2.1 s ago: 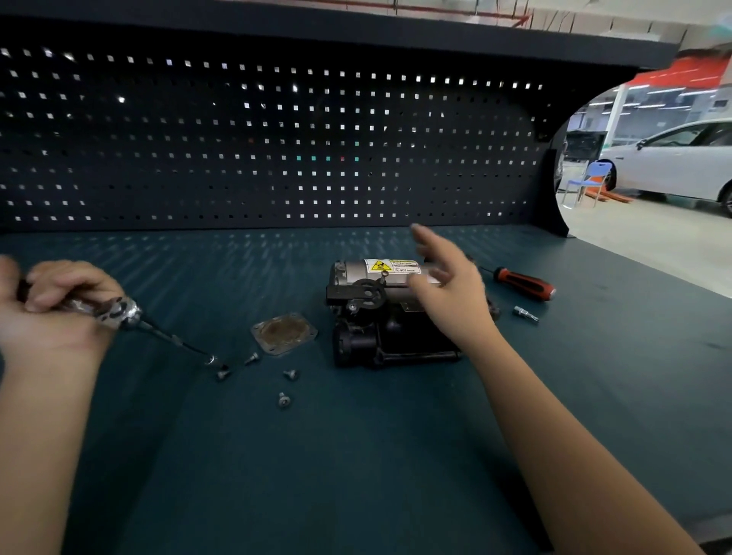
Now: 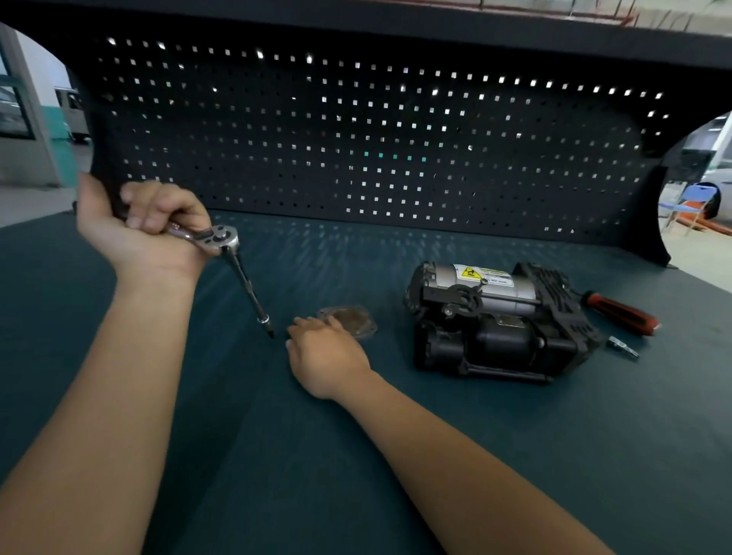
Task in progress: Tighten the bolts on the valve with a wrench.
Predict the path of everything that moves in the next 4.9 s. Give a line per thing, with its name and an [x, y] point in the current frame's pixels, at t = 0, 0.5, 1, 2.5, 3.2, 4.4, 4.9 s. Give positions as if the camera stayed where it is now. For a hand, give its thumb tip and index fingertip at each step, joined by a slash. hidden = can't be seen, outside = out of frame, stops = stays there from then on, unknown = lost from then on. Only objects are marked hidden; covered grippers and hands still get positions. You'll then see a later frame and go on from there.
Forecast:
ratchet wrench with extension bar: [217, 239] [369, 185] [565, 116] [546, 146] [605, 151] [555, 163] [583, 152]
right hand: [292, 337]/[294, 327] [359, 319]/[358, 258] [502, 251]/[497, 235] [492, 263]/[482, 246] [521, 224]/[510, 246] [518, 219]/[494, 207] [532, 221]/[521, 226]

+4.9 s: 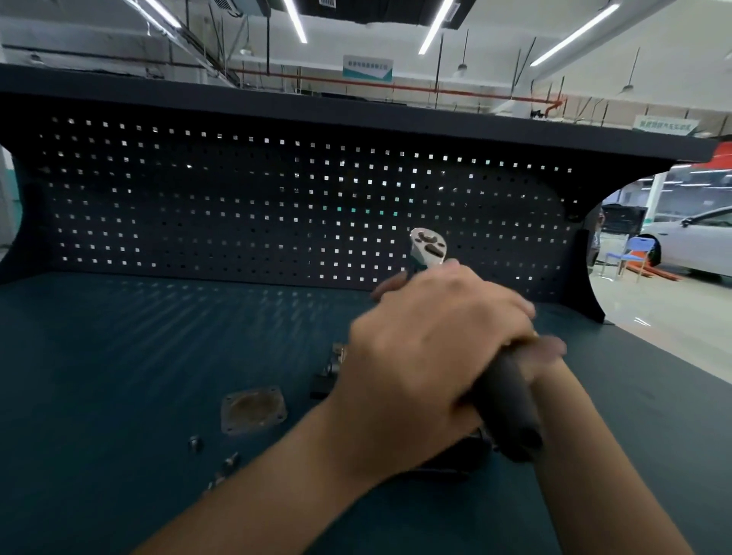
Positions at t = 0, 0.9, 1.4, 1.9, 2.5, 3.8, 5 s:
ratchet wrench with extension bar: [427, 251] [388, 246] [369, 244] [403, 236] [468, 261] [422, 248] [460, 272]

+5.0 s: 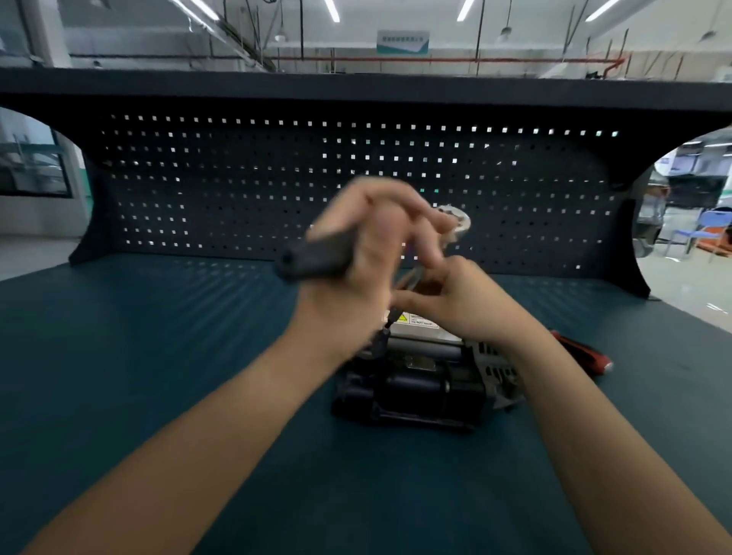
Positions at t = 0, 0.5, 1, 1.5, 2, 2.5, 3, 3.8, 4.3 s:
ratchet wrench with extension bar: [450, 223] [423, 213] [392, 200] [416, 200] [398, 217] [404, 208] [408, 210] [403, 205] [410, 197]
left hand: [421, 190]/[430, 212] [347, 124]/[370, 154] [309, 147]/[367, 190] [352, 136]/[364, 150] [332, 139]/[357, 142] [461, 269]/[464, 260] [332, 144]/[360, 160] [382, 165]/[395, 204] [364, 143]/[376, 181]
right hand: [376, 295]/[392, 302] [379, 287]/[399, 306] [383, 255]/[366, 245] [395, 252]/[388, 251] [374, 272]/[393, 278] [410, 265]/[404, 274] [385, 268]/[405, 286] [377, 262]/[373, 273] [386, 255]/[390, 275]

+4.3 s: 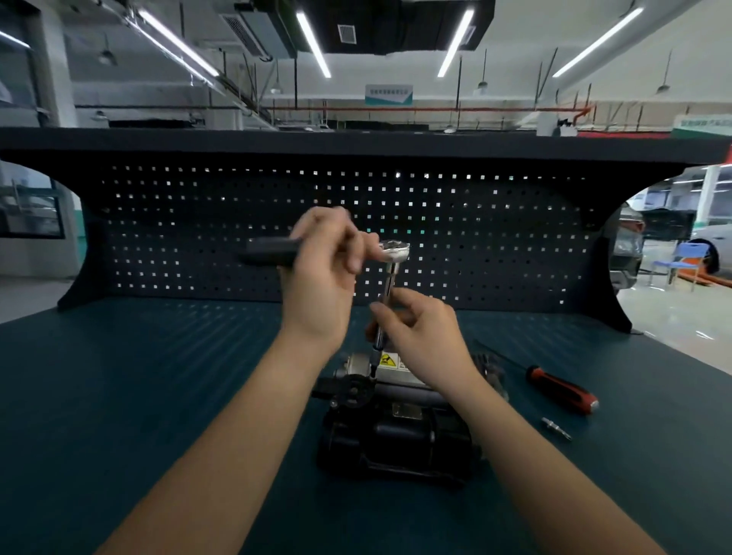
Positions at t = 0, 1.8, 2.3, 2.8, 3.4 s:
ratchet wrench with extension bar: [390, 251] [382, 253] [411, 264] [355, 257] [361, 269]
left hand: [347, 207]/[357, 241] [320, 206]/[332, 245] [353, 202]/[356, 236] [266, 195]/[271, 229] [295, 250]/[309, 291]
right hand: [371, 302]/[375, 320] [351, 291]/[371, 329] [366, 294]/[382, 335] [342, 309]/[358, 340] [351, 331]/[348, 355]

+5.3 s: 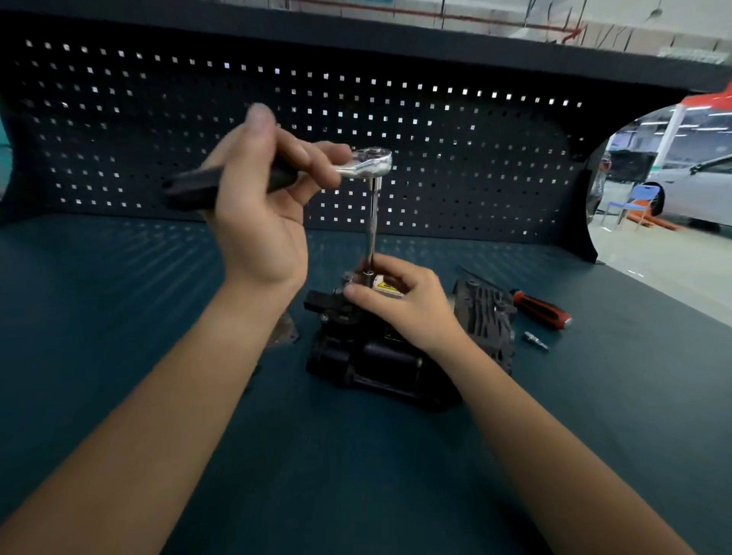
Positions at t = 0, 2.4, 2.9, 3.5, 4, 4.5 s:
ratchet wrench with extension bar: [366, 164] [345, 158] [404, 165] [354, 158] [330, 159] outside
left hand: [258, 120]/[308, 167] [262, 101]/[291, 136] [381, 137]/[388, 183] [278, 89]/[292, 124] [268, 89]/[310, 92] [186, 225]/[160, 245]
right hand: [343, 286]/[348, 270] [381, 269]/[351, 265] [368, 270]/[363, 261] [365, 277]/[354, 267] [374, 267]/[352, 266] [304, 306]/[339, 307]

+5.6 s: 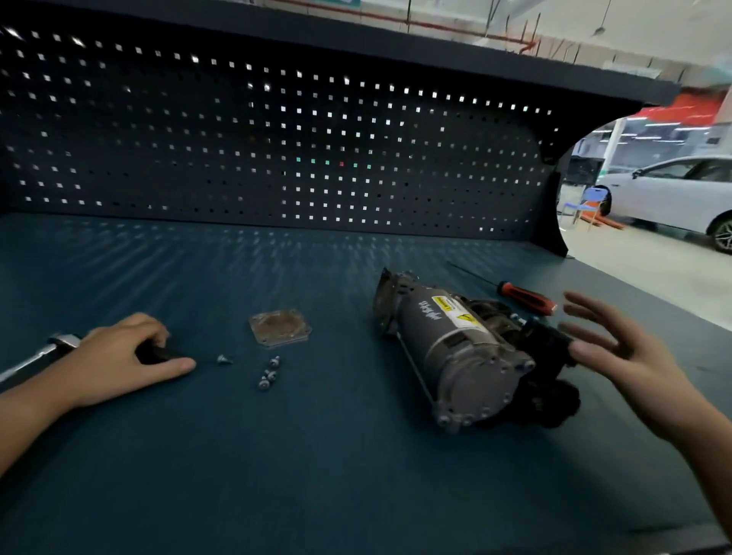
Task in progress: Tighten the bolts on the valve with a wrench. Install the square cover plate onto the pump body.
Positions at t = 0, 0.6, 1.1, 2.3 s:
ratchet wrench with extension bar: [66, 343] [65, 343] [71, 337] [119, 317]
black and silver compressor pump: [475, 352] [461, 339] [417, 333] [410, 306]
left hand: [184, 368]/[156, 358] [184, 355]/[155, 353] [191, 353]/[161, 350] [243, 331]/[249, 331]
right hand: [571, 349]/[558, 300] [569, 313]/[555, 321] [448, 264]/[463, 239] [373, 312]/[392, 266]

